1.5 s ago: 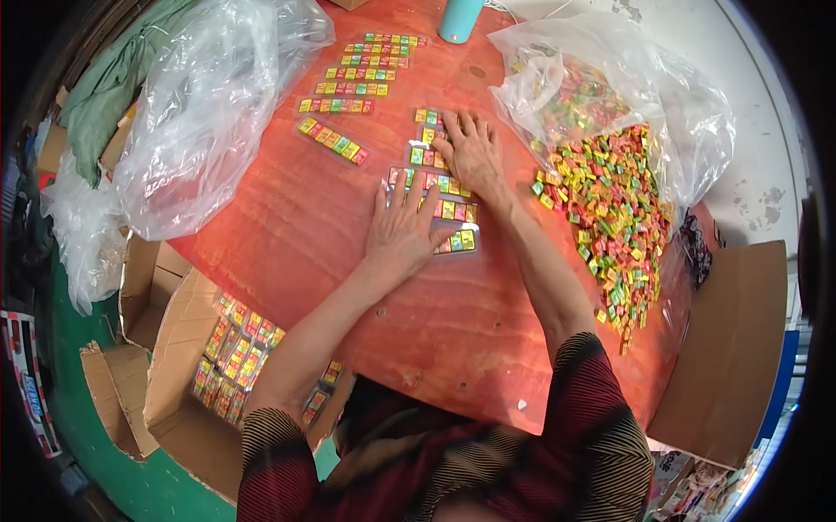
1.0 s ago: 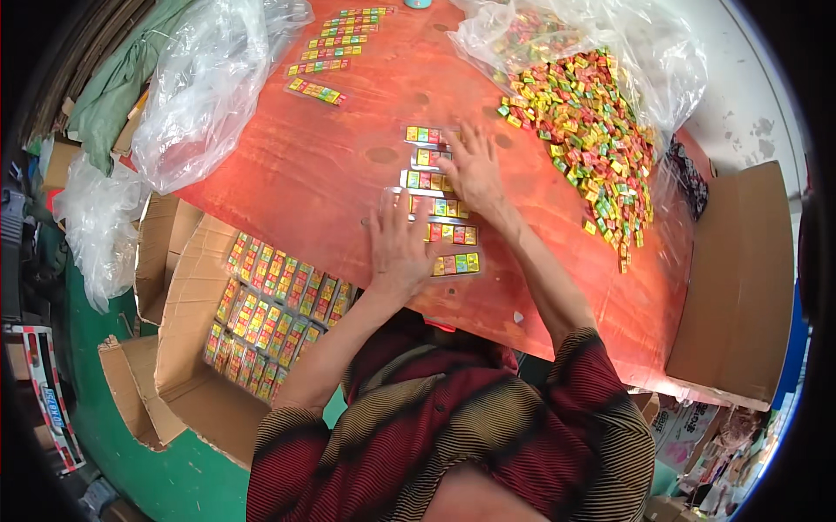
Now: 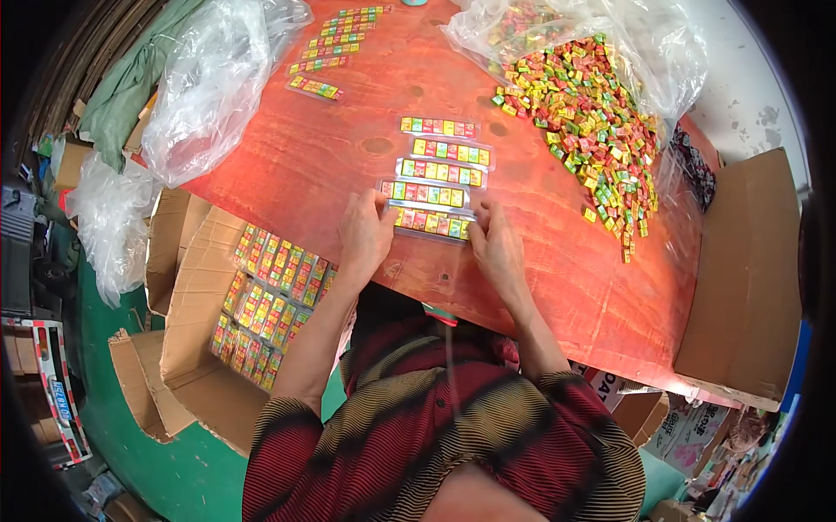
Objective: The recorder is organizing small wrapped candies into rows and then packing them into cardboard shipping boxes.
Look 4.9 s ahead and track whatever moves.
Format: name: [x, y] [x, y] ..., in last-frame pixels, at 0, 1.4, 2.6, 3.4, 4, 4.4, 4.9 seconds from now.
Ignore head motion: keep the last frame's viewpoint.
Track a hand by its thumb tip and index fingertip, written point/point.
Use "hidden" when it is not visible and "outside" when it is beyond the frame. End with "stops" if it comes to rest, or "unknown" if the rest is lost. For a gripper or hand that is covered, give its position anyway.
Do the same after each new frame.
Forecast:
clear tray of candies: [432, 224] [449, 175] [448, 162] [424, 187] [423, 242] [436, 323] [425, 323]
left hand: [394, 210]/[383, 199] [425, 170]/[403, 152] [428, 151]/[394, 135] [439, 164]/[436, 165] [440, 223]/[435, 204] [456, 312]/[455, 283] [436, 307]/[421, 268]
right hand: [478, 224]/[487, 204] [483, 184]/[500, 166] [477, 178]/[477, 174] [420, 207]/[431, 175] [445, 236]/[458, 200] [451, 268]/[426, 252] [459, 285]/[448, 233]

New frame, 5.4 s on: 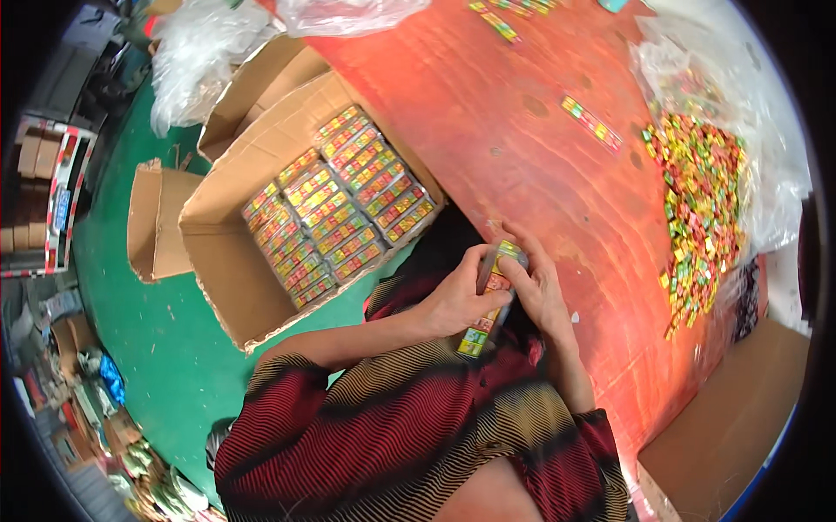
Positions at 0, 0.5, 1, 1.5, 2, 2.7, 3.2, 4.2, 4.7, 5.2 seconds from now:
clear tray of candies: [490, 300] [391, 230] [295, 184] [307, 187] [318, 180] hidden hidden hidden hidden hidden
clear tray of candies: [592, 123] [592, 123] [592, 123] [592, 123] [592, 123] [592, 123] [592, 123] [592, 123] [592, 123] [604, 162]
clear tray of candies: [495, 22] [495, 22] [495, 22] [495, 22] [495, 22] [495, 22] [495, 22] [509, 123] [523, 210] [532, 203]
clear tray of candies: [503, 2] [503, 2] [503, 2] [503, 2] [503, 2] [503, 2] [503, 2] [507, 92] [515, 163] [520, 155]
clear tray of candies: outside outside outside outside outside outside outside [517, 74] [525, 141] [531, 133]
clear tray of candies: outside outside outside outside outside outside outside [517, 55] [528, 116] [538, 113]
clear tray of candies: outside outside outside outside outside outside outside [524, 43] [542, 97] [549, 95]
clear tray of candies: outside outside outside outside outside outside outside [528, 28] [548, 78] [554, 77]
clear tray of candies: outside outside outside outside outside outside outside [548, 23] [563, 69] [572, 70]
left hand: [509, 298]/[499, 255] [392, 248]/[405, 213] [299, 195]/[297, 180] [312, 197]/[309, 186] [328, 182]/[315, 172] [325, 138]/[328, 126] outside [512, 94]/[496, 57] [519, 161]/[502, 117] [495, 194]/[490, 163]
right hand: [505, 263]/[512, 223] [435, 213]/[447, 166] [462, 259]/[458, 227] [446, 267]/[444, 242] [441, 269]/[440, 243] [585, 97]/[590, 79] [601, 72]/[607, 50] [524, 42]/[538, 20] [563, 107]/[574, 82] [611, 173]/[618, 167]

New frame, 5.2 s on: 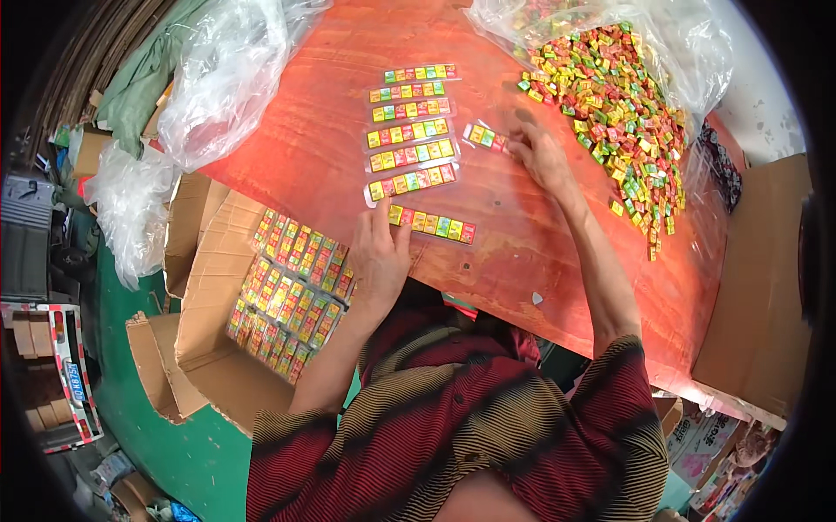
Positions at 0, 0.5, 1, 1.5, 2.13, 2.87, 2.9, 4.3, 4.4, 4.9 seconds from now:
clear tray of candies: [494, 140] [429, 219] [428, 226] [411, 187] [413, 162] [412, 134] [411, 130] [389, 170] [385, 174] [386, 218]
left hand: [408, 228]/[389, 204] [388, 204]/[382, 206] [402, 223]/[385, 210] [383, 193]/[370, 187] [388, 174]/[374, 167] [388, 144]/[373, 138] [384, 141]/[370, 135] [402, 141]/[395, 138] [400, 147]/[400, 143] [398, 190]/[399, 179]
right hand: [513, 143]/[517, 133] [463, 206]/[460, 206] [476, 236]/[479, 216] [455, 179]/[463, 159] [454, 160]/[460, 139] [449, 134]/[454, 122] [446, 132]/[453, 120] [391, 180]/[410, 141] [387, 191]/[412, 145] [386, 248]/[419, 177]

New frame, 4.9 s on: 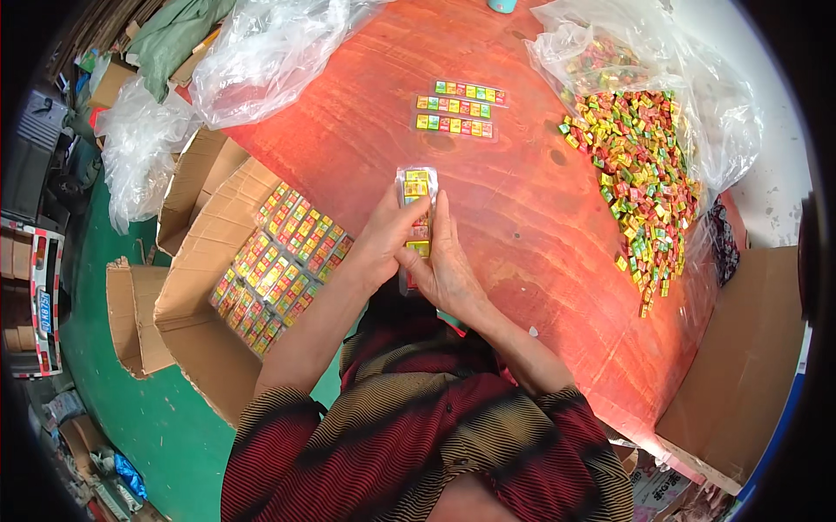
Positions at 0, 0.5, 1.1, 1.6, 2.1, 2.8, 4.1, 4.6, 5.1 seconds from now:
clear tray of candies: [417, 224] [416, 350] [349, 306] [255, 260] [243, 255] [255, 248] [248, 244] stops
left hand: [427, 197]/[429, 187] [443, 324]/[437, 296] [354, 320]/[364, 297] [244, 271]/[257, 261] [236, 261]/[242, 258] [249, 255]/[249, 258] [273, 268]/[271, 264] [284, 257]/[260, 245] [295, 262]/[273, 248]
right hand: [402, 252]/[451, 190] [423, 294]/[413, 269] [351, 250]/[349, 241] [296, 257]/[296, 227] [366, 301]/[359, 289] [371, 305]/[366, 296] stops

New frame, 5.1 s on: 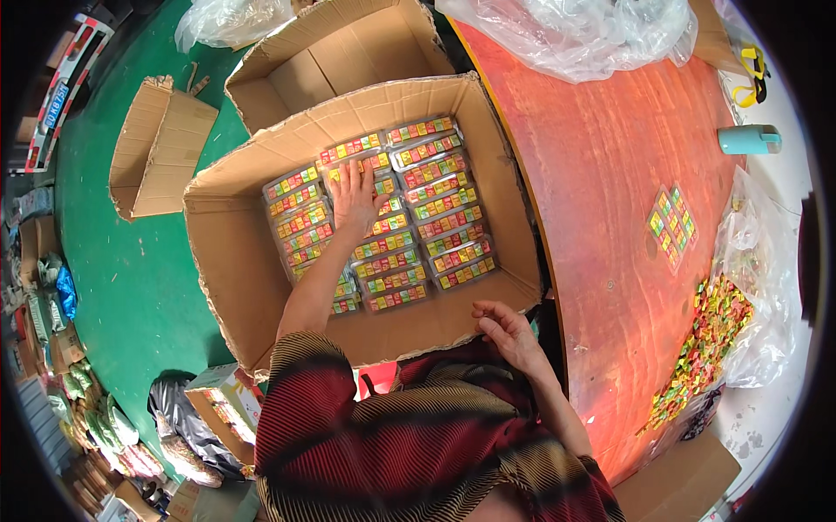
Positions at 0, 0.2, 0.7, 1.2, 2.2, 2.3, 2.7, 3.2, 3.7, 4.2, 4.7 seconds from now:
clear tray of candies: [664, 238] [664, 238] [664, 238] [664, 238] [664, 238] [664, 238] [664, 238] [655, 238] [665, 209] [678, 203] [664, 193]
left hand: [387, 196]/[370, 165] [391, 204]/[372, 174] [385, 194]/[367, 170] [363, 162]/[349, 145] [343, 159]/[334, 139] [401, 149]/[401, 129] [632, 168]/[622, 143] [621, 204]/[623, 184] [631, 169]/[630, 150] [650, 177]/[647, 158] [648, 168]/[638, 155]

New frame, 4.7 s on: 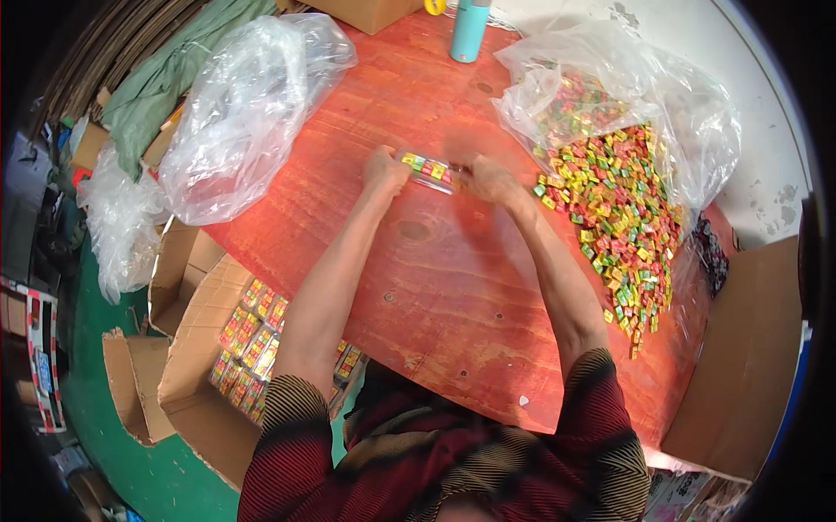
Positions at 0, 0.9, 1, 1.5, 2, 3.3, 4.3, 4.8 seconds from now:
clear tray of candies: [428, 168] [373, 246] [368, 246] [398, 261] stops
empty clear plastic tray: hidden hidden hidden hidden [646, 355] [663, 332] [565, 337] [550, 338]
empty clear plastic tray: hidden hidden hidden hidden hidden [668, 393] [657, 362] [664, 373]
left hand: [411, 163]/[400, 161] [365, 230]/[332, 205] [361, 231]/[329, 205] [401, 312]/[392, 286] [477, 347]/[488, 320] [487, 318]/[495, 300] [553, 381]/[568, 364] [545, 365]/[546, 358]
right hand: [454, 177]/[459, 171] [399, 269]/[411, 254] [426, 283]/[435, 264] [659, 346]/[675, 337] [632, 362]/[646, 348] [642, 340]/[646, 332] [636, 369]/[644, 356] [564, 380]/[568, 372]

